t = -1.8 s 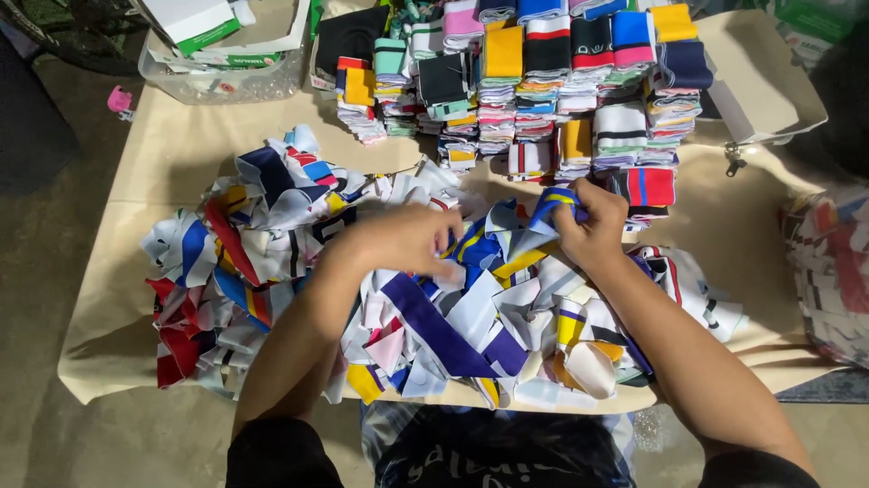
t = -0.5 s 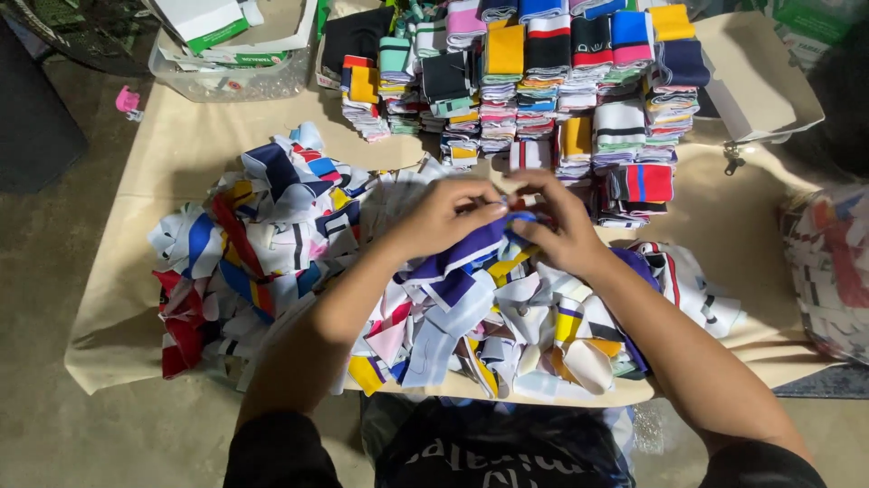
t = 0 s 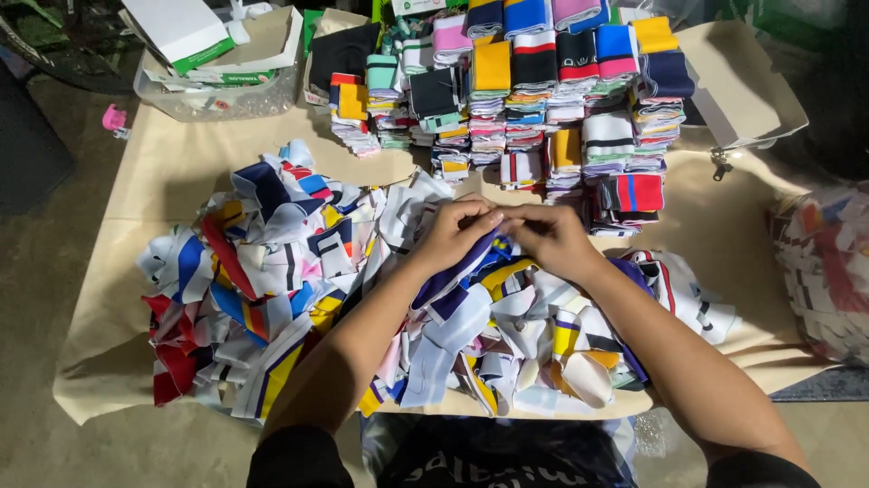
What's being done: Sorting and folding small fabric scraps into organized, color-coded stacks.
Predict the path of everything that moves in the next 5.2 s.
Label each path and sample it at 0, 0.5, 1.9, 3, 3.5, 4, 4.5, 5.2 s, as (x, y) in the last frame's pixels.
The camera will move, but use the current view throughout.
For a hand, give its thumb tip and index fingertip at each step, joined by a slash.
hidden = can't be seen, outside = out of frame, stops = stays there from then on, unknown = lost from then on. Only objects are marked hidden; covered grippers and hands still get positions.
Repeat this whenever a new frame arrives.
purple and white fabric strip: (459, 266) (455, 238) (533, 215) (533, 250) (530, 249) (520, 233) (525, 219) (485, 207)
left hand: (504, 215)/(491, 231) (468, 189)/(472, 169) (508, 240)/(494, 252) (489, 229)/(506, 226) (497, 226)/(509, 216) (495, 226)/(494, 236) (485, 219)/(479, 222) (471, 208)/(471, 212)
right hand: (503, 228)/(492, 211) (505, 222)/(493, 201) (573, 172)/(560, 177) (522, 238)/(511, 245) (520, 242)/(505, 244) (526, 213)/(523, 228) (532, 206)/(525, 217) (490, 204)/(479, 176)

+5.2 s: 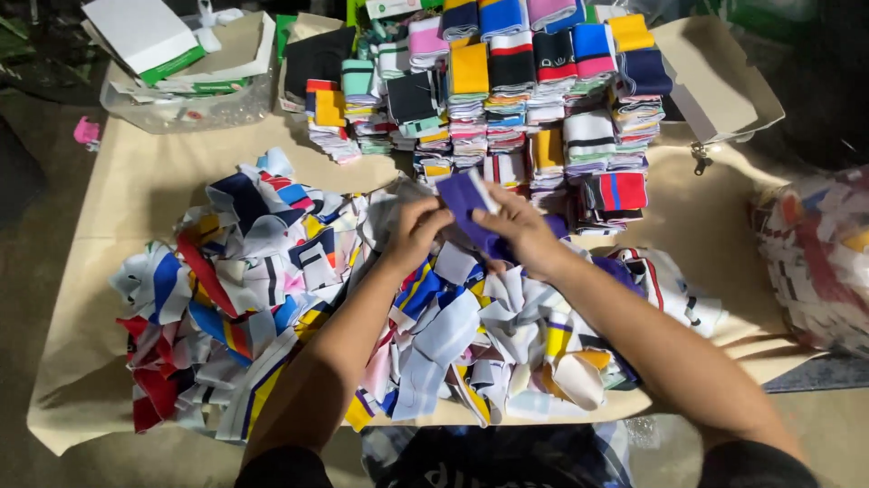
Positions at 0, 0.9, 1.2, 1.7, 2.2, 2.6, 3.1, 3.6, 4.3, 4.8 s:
purple and white fabric strip: (471, 211) (454, 210) (450, 206) (451, 210) (459, 215) (471, 209) (457, 216) (468, 209) (471, 242) (473, 226)
left hand: (457, 212)/(457, 217) (422, 189)/(430, 190) (441, 204)/(443, 199) (443, 200)/(441, 205) (442, 203)/(454, 199) (426, 197)/(433, 189) (438, 202)/(443, 185) (425, 183)/(422, 194) (470, 215)/(467, 226) (461, 207)/(465, 210)
right hand: (475, 209)/(463, 181) (480, 226)/(471, 223) (472, 234)/(469, 222) (481, 226)/(477, 227) (484, 228)/(480, 227) (505, 197)/(506, 199) (467, 234)/(464, 234) (501, 198)/(502, 223) (475, 241)/(476, 255) (498, 219)/(487, 224)

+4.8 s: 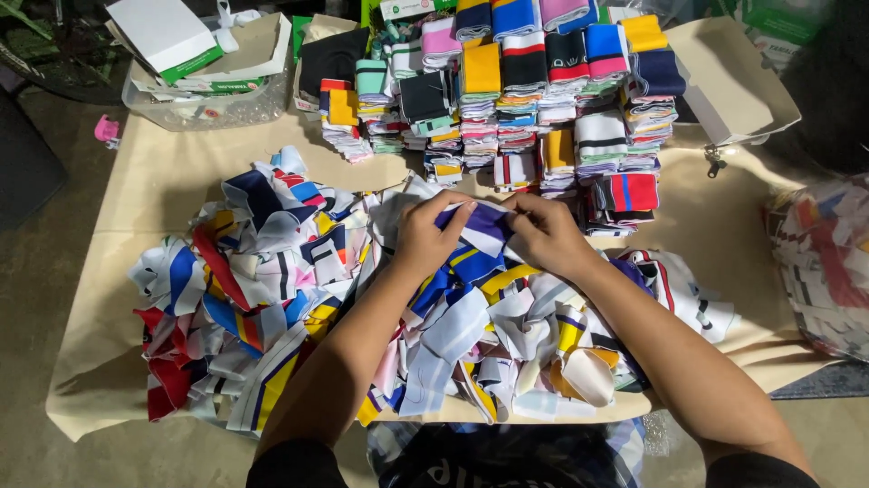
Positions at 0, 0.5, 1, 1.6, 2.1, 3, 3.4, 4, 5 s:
purple and white fabric strip: (482, 224) (486, 219) (488, 217) (496, 220) (494, 218) (479, 217) (486, 228) (504, 232) (579, 193)
left hand: (470, 205)/(474, 207) (477, 212)/(480, 207) (484, 214)/(483, 211) (488, 220)/(480, 224) (486, 213)/(484, 213) (467, 199)/(473, 199) (490, 216)/(487, 208) (498, 228)/(499, 223) (498, 231)/(480, 236)
right hand: (507, 217)/(496, 222) (492, 231)/(487, 230) (489, 225)/(495, 219) (491, 222)/(496, 213) (488, 225)/(494, 216) (501, 211)/(501, 200) (501, 218)/(495, 206) (542, 216)/(543, 201) (706, 153)/(695, 152)

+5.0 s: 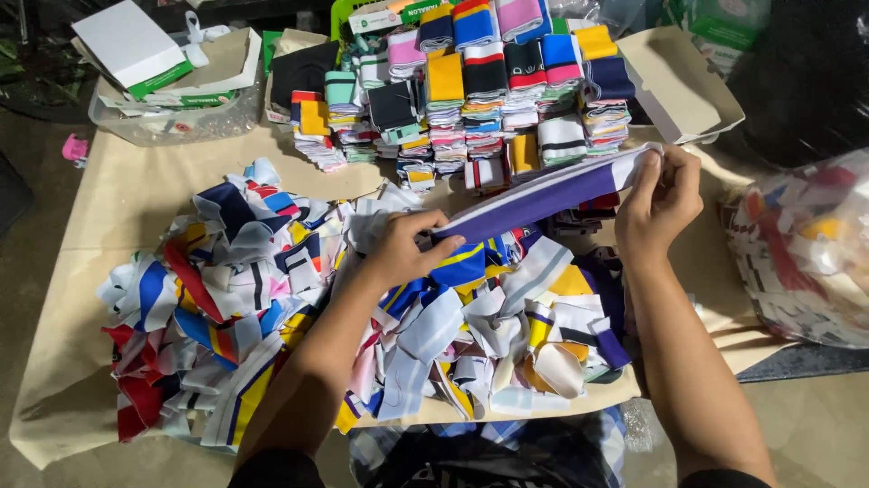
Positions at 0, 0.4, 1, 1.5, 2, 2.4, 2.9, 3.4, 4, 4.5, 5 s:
purple and white fabric strip: (543, 197) (514, 186) (512, 186) (503, 176) (506, 195) (495, 209) (498, 192) (437, 214) (425, 216) (451, 218) (471, 217)
left hand: (468, 236)/(451, 241) (417, 209)/(419, 198) (420, 211)/(419, 195) (405, 183)/(402, 167) (412, 180)/(411, 176) (419, 197)/(421, 196) (399, 188)/(398, 190) (426, 202)/(422, 201) (424, 195)/(424, 197) (441, 211)/(444, 209) (450, 208)/(452, 199)
right hand: (658, 155)/(649, 156) (641, 160)/(630, 159) (628, 153)/(630, 147) (616, 163)/(622, 150) (604, 180)/(602, 173) (574, 166)/(567, 173) (610, 171)/(603, 175) (450, 190)/(449, 195) (430, 197)/(428, 206) (493, 199)/(488, 177) (490, 222)/(491, 208)

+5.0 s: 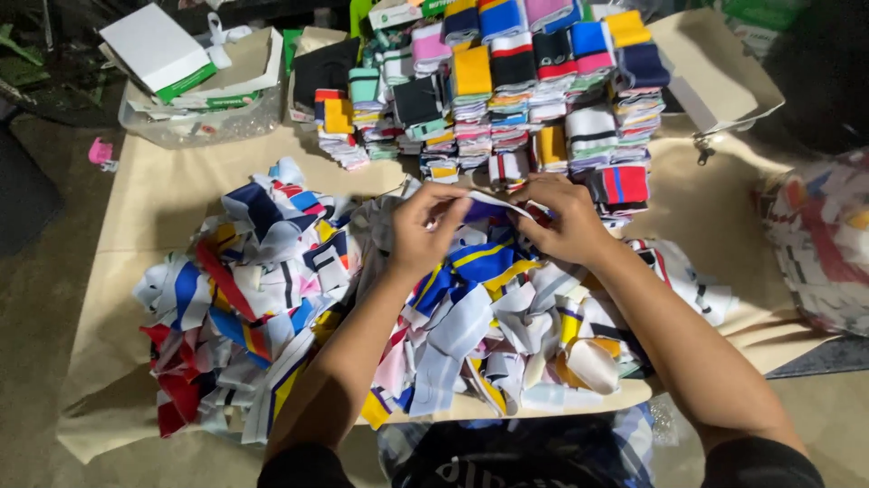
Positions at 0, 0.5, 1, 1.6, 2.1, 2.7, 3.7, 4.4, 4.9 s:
purple and white fabric strip: (492, 209) (492, 211) (500, 213) (502, 212) (504, 225) (485, 225) (501, 233) stops
left hand: (472, 200)/(473, 192) (482, 214)/(489, 196) (469, 206)/(484, 201) (465, 216)/(470, 200) (477, 227)/(498, 227) (503, 230)/(490, 226) (494, 232)/(509, 218) (484, 219)/(507, 218) (482, 215)/(507, 212)
right hand: (511, 213)/(511, 199) (523, 219)/(513, 208) (537, 210)/(522, 198) (534, 206)/(525, 199) (511, 215)/(504, 197) (499, 228)/(489, 208) (505, 238)/(507, 231) (508, 232)/(503, 216) (507, 233)/(502, 209)

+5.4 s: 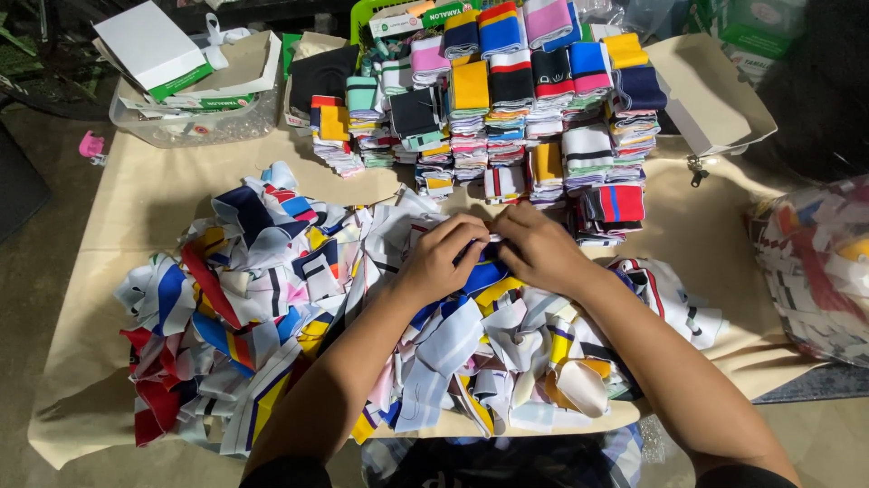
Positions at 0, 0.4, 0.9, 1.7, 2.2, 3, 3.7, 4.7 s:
purple and white fabric strip: (489, 243) (487, 233) (485, 225) (487, 236) (485, 225) (487, 232) (487, 229) (481, 221)
left hand: (483, 238)/(491, 240) (484, 242)/(486, 221) (478, 222)/(475, 232) (490, 228)/(491, 249) (479, 227)/(489, 224) (471, 233)/(474, 225) (461, 214)/(474, 213) (479, 224)/(478, 219)
right hand: (494, 248)/(499, 241) (500, 232)/(501, 232) (490, 226)/(486, 218) (493, 219)/(487, 220) (494, 224)/(488, 223) (494, 230)/(483, 219) (503, 223)/(484, 221) (484, 234)/(481, 222)

